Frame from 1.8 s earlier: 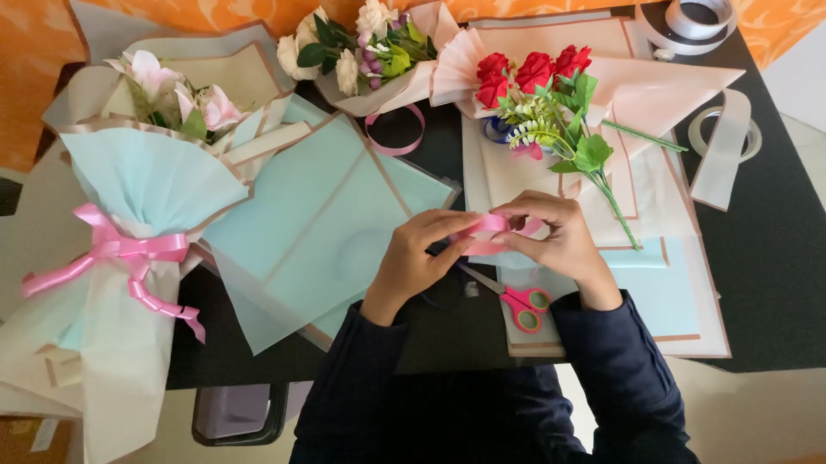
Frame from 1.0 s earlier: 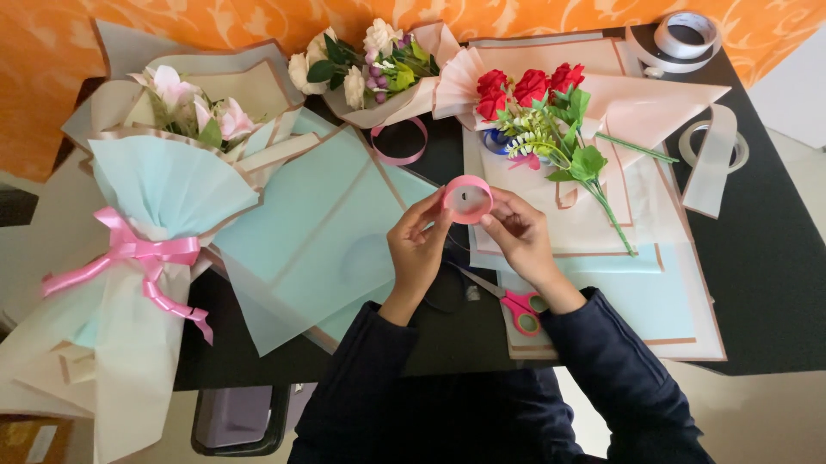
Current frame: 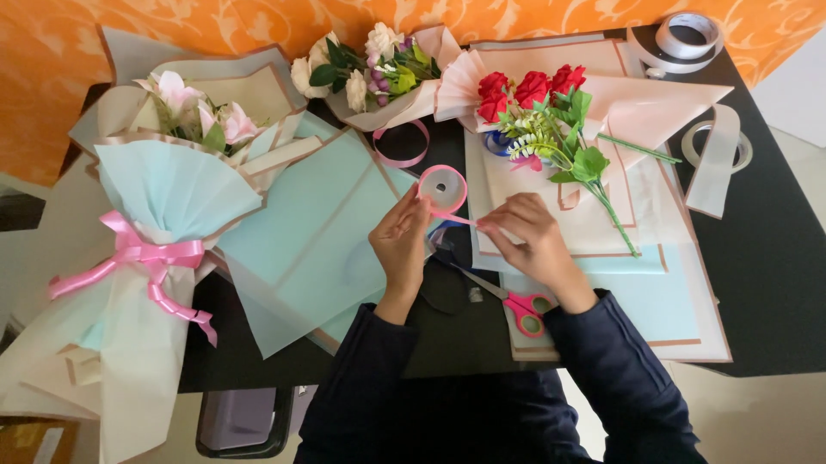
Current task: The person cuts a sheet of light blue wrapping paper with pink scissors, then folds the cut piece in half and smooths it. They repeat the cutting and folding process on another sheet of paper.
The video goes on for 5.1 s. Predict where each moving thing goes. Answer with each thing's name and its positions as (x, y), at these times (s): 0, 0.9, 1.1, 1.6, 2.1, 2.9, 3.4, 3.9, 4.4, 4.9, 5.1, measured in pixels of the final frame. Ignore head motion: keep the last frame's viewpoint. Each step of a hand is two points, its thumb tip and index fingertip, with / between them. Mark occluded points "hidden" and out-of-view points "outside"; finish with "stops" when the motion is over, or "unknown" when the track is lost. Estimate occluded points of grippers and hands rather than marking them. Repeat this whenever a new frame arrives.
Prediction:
pink ribbon spool: (441, 189) (472, 240) (468, 224) (443, 166) (434, 157) stops
bunch of red artificial roses: (547, 130) (547, 130) (547, 130) (547, 130) (547, 130) (579, 75) (544, 147) stops
blue satin ribbon: (498, 142) (498, 142) (498, 142) (498, 142) (498, 142) (498, 142) (498, 142) (498, 142) (410, 255) (652, 87) (636, 133)
translucent light blue wrapping sheet: (323, 246) (323, 246) (323, 246) (323, 246) (323, 246) (323, 246) (323, 246) (305, 249) (301, 256) (408, 210) (425, 197)
left hand: (425, 202)/(413, 185) (463, 220)/(468, 216) (468, 228)/(454, 199) (435, 181)/(433, 159) (431, 169)/(432, 149) (525, 230)/(525, 211) (434, 306)/(408, 266) (356, 284)/(358, 281) (346, 298)/(347, 298) (444, 275)/(453, 269) (475, 259)/(490, 259)
right hand: (479, 225)/(480, 226) (485, 242)/(495, 236) (480, 227)/(489, 220) (441, 169)/(447, 155) (460, 176)/(453, 154) (619, 179)/(623, 165) (521, 319)/(524, 304) (514, 329)/(521, 310) (418, 317)/(415, 289) (666, 137)/(666, 124) (621, 180)/(636, 160)

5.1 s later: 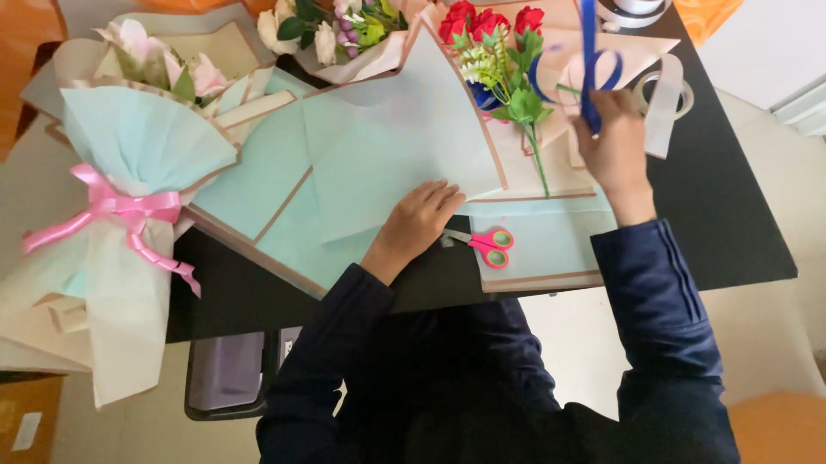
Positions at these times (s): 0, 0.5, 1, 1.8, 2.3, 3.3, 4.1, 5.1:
blue satin ribbon: (589, 77) (536, 116) stops
pink-handled scissors: (478, 242) (475, 242) (518, 241) (446, 331) (434, 319) (433, 316) (511, 302) (514, 216)
translucent light blue wrapping sheet: (398, 144) (396, 153) (389, 156) (400, 195) stops
left hand: (446, 198)/(459, 196) (443, 235)/(437, 206) (396, 233)/(398, 227) (407, 280)/(412, 281) (419, 280)/(420, 278) (415, 278)/(414, 277) (407, 276)/(411, 274) (417, 274)/(415, 274)
right hand: (574, 117)/(586, 97) (494, 260)/(487, 239) (535, 274)/(528, 249) (453, 353)/(433, 349) (437, 341)/(422, 340) (437, 343)/(426, 333) (508, 333)/(505, 310) (432, 268)/(427, 261)

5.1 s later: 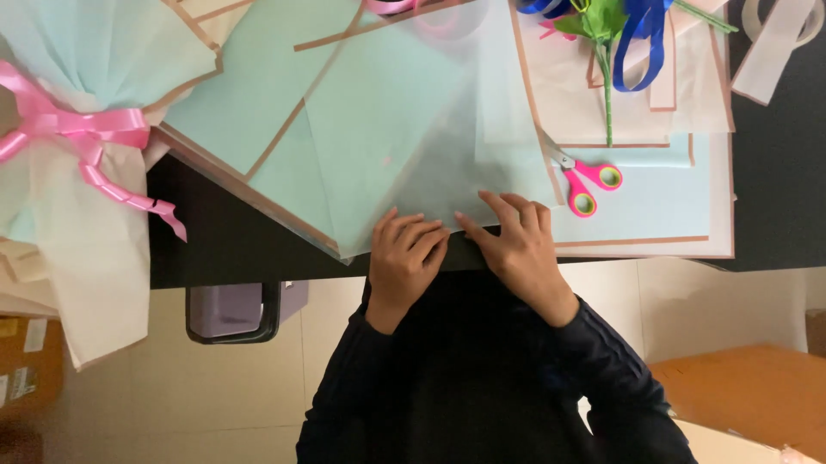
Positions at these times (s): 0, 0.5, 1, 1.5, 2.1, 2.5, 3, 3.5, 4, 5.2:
pink-handled scissors: (574, 170) (574, 170) (574, 170) (574, 170) (574, 170) (571, 166) (569, 172) (543, 276) (477, 299) (473, 286)
right hand: (467, 227)/(462, 219) (476, 216)/(480, 222) (480, 216)/(484, 220) (487, 219)/(483, 216) (514, 218)/(533, 203) (587, 187)/(585, 166) (583, 204)/(584, 167) (558, 320)/(555, 278) (485, 335)/(473, 296) (477, 321)/(469, 282)

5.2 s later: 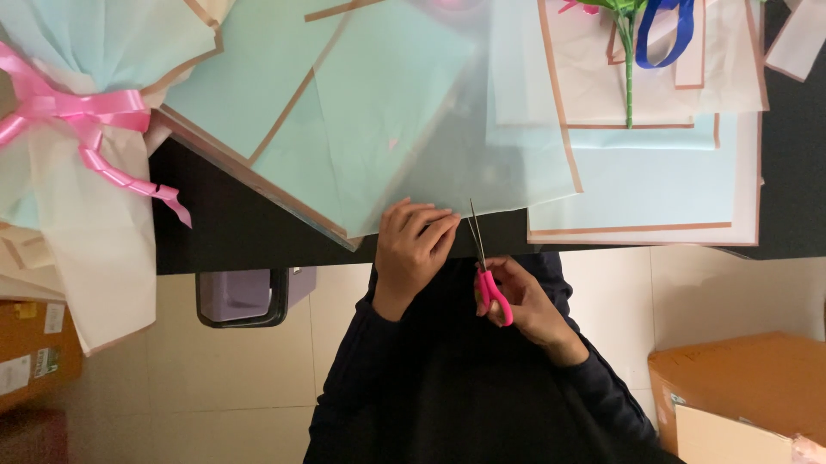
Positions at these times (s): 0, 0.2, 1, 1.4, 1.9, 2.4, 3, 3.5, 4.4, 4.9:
pink-handled scissors: (484, 272) (483, 271) (485, 274) (510, 292) (555, 259) (613, 165) (567, 227) (546, 211) (541, 215) (543, 217)
translucent light blue wrapping sheet: (445, 103) (445, 102) (446, 104) (408, 138) (451, 174) (476, 132) stops
left hand: (459, 218)/(454, 221) (457, 216)/(455, 219) (457, 216)/(456, 219) (470, 231)/(462, 234) (532, 293)/(526, 266) (483, 250)/(493, 247) (506, 233)/(510, 229) (496, 237)/(496, 234) stops
right hand: (488, 307)/(479, 268) (487, 307)/(478, 269) (485, 306)/(477, 271) (501, 336)/(501, 281) (520, 279)/(554, 247) (586, 205)/(603, 163) (527, 260)/(546, 215) (514, 234)/(526, 203) (503, 236)/(522, 206) (505, 237)/(523, 208)

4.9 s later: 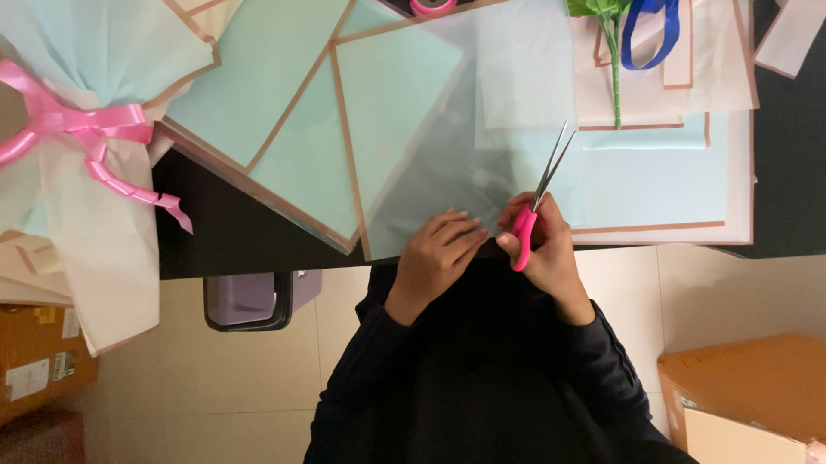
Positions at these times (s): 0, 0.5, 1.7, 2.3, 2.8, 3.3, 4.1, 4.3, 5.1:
pink-handled scissors: (530, 214) (550, 251) (493, 268) (478, 236) (477, 245) (509, 248) (503, 235) (487, 234) (489, 233)
translucent light blue wrapping sheet: (460, 129) (420, 134) (438, 136) (434, 130) (432, 128) (433, 125) (433, 124) (433, 124) (425, 126)
left hand: (485, 236)/(487, 232) (356, 217)/(368, 233) (458, 273)/(443, 231) (454, 272)/(444, 229) (452, 275)/(443, 229) (454, 274)/(444, 227) (458, 272)/(443, 226) (459, 274)/(443, 225) (465, 273)/(446, 222)
right hand: (494, 234)/(512, 205) (507, 292)/(528, 238) (451, 314)/(465, 248) (449, 263)/(463, 225) (446, 276)/(455, 234) (488, 289)/(486, 234) (473, 270)/(477, 221) (458, 268)/(469, 222) (453, 261)/(472, 219)

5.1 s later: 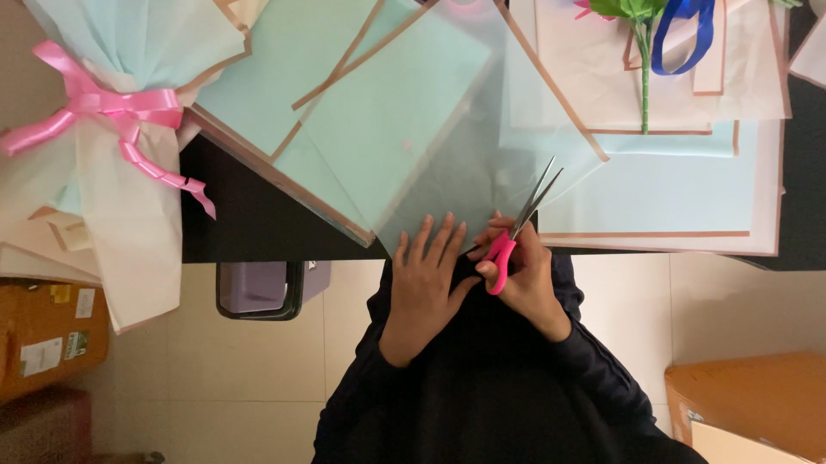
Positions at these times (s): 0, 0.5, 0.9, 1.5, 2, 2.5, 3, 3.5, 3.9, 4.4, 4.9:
pink-handled scissors: (508, 238) (511, 239) (511, 240) (512, 241) (511, 241) (511, 241) (532, 265) (519, 325) (516, 326) (504, 300) (496, 291)
translucent light blue wrapping sheet: (449, 129) (451, 128) (451, 128) (451, 128) (451, 129) (454, 129) (480, 140) (470, 141) stops
left hand: (480, 278)/(464, 226) (479, 283)/(465, 226) (480, 282)/(466, 226) (480, 285)/(466, 226) (478, 283)/(465, 226) (480, 279)/(467, 226) (477, 267)/(472, 232) (473, 257)/(468, 242) (475, 254)/(472, 248) (479, 250)/(480, 247) (479, 253)/(484, 248)
right hand: (471, 265)/(492, 223) (475, 266)/(495, 224) (474, 265)/(495, 225) (474, 265)/(495, 225) (473, 265)/(494, 225) (477, 269)/(493, 229) (506, 298)/(506, 254) (523, 372)/(498, 339) (522, 375)/(499, 345) (496, 339)/(483, 313) (477, 325)/(477, 301)

